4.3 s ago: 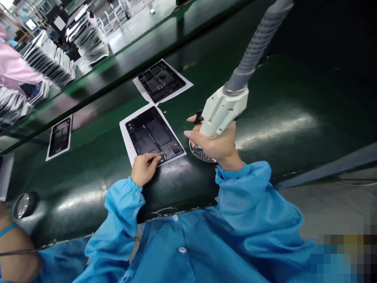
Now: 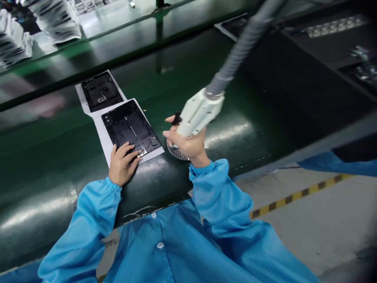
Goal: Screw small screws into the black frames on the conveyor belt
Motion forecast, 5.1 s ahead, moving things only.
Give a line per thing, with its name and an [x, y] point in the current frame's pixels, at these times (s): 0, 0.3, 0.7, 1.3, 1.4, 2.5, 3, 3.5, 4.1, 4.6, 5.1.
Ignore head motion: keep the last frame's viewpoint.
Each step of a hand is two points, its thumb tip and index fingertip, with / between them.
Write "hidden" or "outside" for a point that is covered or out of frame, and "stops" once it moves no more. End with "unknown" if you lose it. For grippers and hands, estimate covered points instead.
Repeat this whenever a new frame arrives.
white electric screwdriver: [199, 112] [170, 108] [149, 122] [150, 125] [150, 126] [167, 114] [173, 113] [156, 128] [144, 133] [147, 131] [161, 115]
black tablet frame on white sheet: [130, 131] [136, 128] [143, 124] [147, 123] [146, 124] [144, 130] [139, 134] [127, 121] [109, 101] stops
black tablet frame on white sheet: [101, 91] [101, 91] [101, 91] [101, 91] [101, 91] [101, 91] [101, 91] [101, 91] [60, 100] [55, 104] [94, 131]
left hand: [141, 157]/[140, 152] [143, 158]/[142, 152] [146, 159]/[145, 151] [147, 161]/[147, 152] [146, 160]/[147, 152] [142, 163]/[143, 155] [119, 156]/[111, 164] [104, 127]/[98, 129] [82, 122]/[83, 118] [70, 126]/[74, 120] [109, 156]/[117, 150]
right hand: [164, 130]/[169, 122] [136, 133]/[140, 123] [126, 141]/[130, 133] [125, 146]/[130, 136] [125, 147]/[130, 137] [138, 135]/[141, 126] [146, 133]/[150, 125] [138, 139]/[144, 140] [133, 140]/[139, 141] [134, 139]/[137, 137] [142, 130]/[148, 126]

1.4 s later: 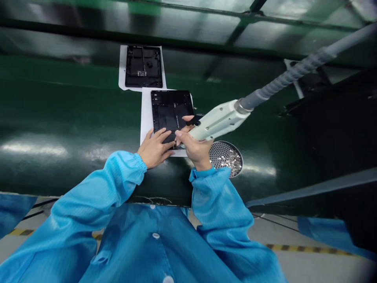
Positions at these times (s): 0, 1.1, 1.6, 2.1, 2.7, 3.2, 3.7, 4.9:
white electric screwdriver: [220, 121] [248, 118] [252, 120] [217, 126] [206, 125] [205, 125] [233, 116] hidden
black tablet frame on white sheet: [172, 117] [167, 122] [159, 124] [155, 106] [147, 76] stops
black tablet frame on white sheet: [144, 67] [144, 67] [144, 67] [144, 67] [111, 54] [106, 55] [153, 106] hidden
left hand: [173, 152]/[175, 144] [168, 153]/[170, 146] [148, 135]/[136, 138] [149, 99]/[143, 98] [123, 82]/[125, 79] [110, 80]/[115, 75] [152, 131]/[164, 128] unknown
right hand: [175, 130]/[182, 122] [195, 124]/[205, 117] [204, 127]/[215, 121] [194, 129]/[197, 133] [194, 127]/[196, 131] [190, 127]/[191, 126] [205, 121]/[211, 121] unknown

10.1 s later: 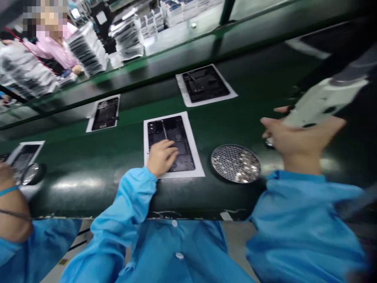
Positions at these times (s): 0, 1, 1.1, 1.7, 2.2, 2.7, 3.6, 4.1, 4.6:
white electric screwdriver: [321, 102] [287, 112] [287, 112] [298, 111] [298, 112] [304, 112] [223, 121] [213, 129] [195, 132]
black tablet frame on white sheet: [170, 143] [178, 141] [178, 141] [178, 142] [179, 142] [180, 141] [179, 134] [177, 132] [173, 126]
left hand: [178, 152]/[178, 151] [174, 172]/[180, 174] [176, 171]/[182, 172] [177, 154]/[175, 151] [182, 165]/[181, 166] [182, 166]/[180, 165] [183, 163]/[188, 160] [185, 162]/[189, 160] [176, 160]/[183, 156]
right hand: [262, 118]/[277, 116] [232, 128]/[239, 121] [230, 128]/[238, 122] [232, 127]/[243, 121] [232, 128]/[242, 122] [231, 128]/[241, 122] [185, 136]/[189, 130] [182, 140]/[186, 135] [175, 139]/[178, 134]

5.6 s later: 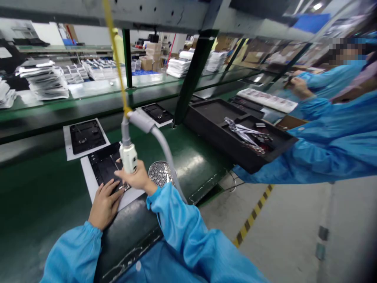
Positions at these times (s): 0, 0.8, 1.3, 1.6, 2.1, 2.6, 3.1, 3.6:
white electric screwdriver: [128, 157] [169, 143] [167, 144] [165, 144] [133, 159] [136, 164] [148, 151] [146, 161]
black tablet frame on white sheet: [108, 168] [117, 171] [117, 170] [118, 169] [115, 171] [115, 170] [115, 178] [116, 183]
left hand: [121, 194]/[126, 189] [125, 199]/[129, 194] [125, 198]/[129, 194] [126, 195]/[126, 187] [129, 196]/[130, 187] [129, 196]/[131, 188] [123, 208]/[124, 201] [106, 205]/[103, 214]
right hand: [115, 170]/[119, 165] [150, 156]/[152, 149] [148, 158]/[150, 151] [138, 162]/[141, 153] [114, 179]/[117, 169] [116, 183]/[118, 175] [126, 170]/[130, 160] [124, 176]/[130, 183]

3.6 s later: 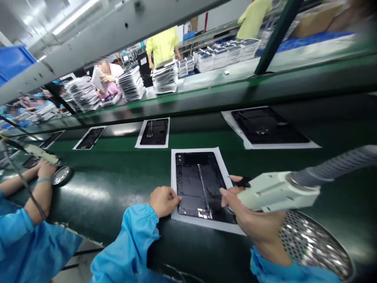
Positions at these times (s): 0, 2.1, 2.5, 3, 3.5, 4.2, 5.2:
white electric screwdriver: [277, 193] [252, 174] [357, 178] outside outside [363, 192] [373, 193]
black tablet frame on white sheet: [202, 187] [185, 129] stops
black tablet frame on white sheet: [154, 131] [202, 163] [211, 186] [209, 181] [215, 189] stops
left hand: [180, 198]/[176, 204] [187, 190]/[196, 189] [220, 228]/[216, 220] [202, 220]/[207, 212] [216, 230]/[217, 231] [203, 190]/[200, 186] [207, 193]/[202, 188]
right hand: [221, 189]/[228, 203] [225, 181]/[236, 184] [272, 180]/[284, 174] [291, 192]/[309, 183] [289, 189]/[302, 181] [280, 188]/[293, 180] [282, 188]/[293, 180]

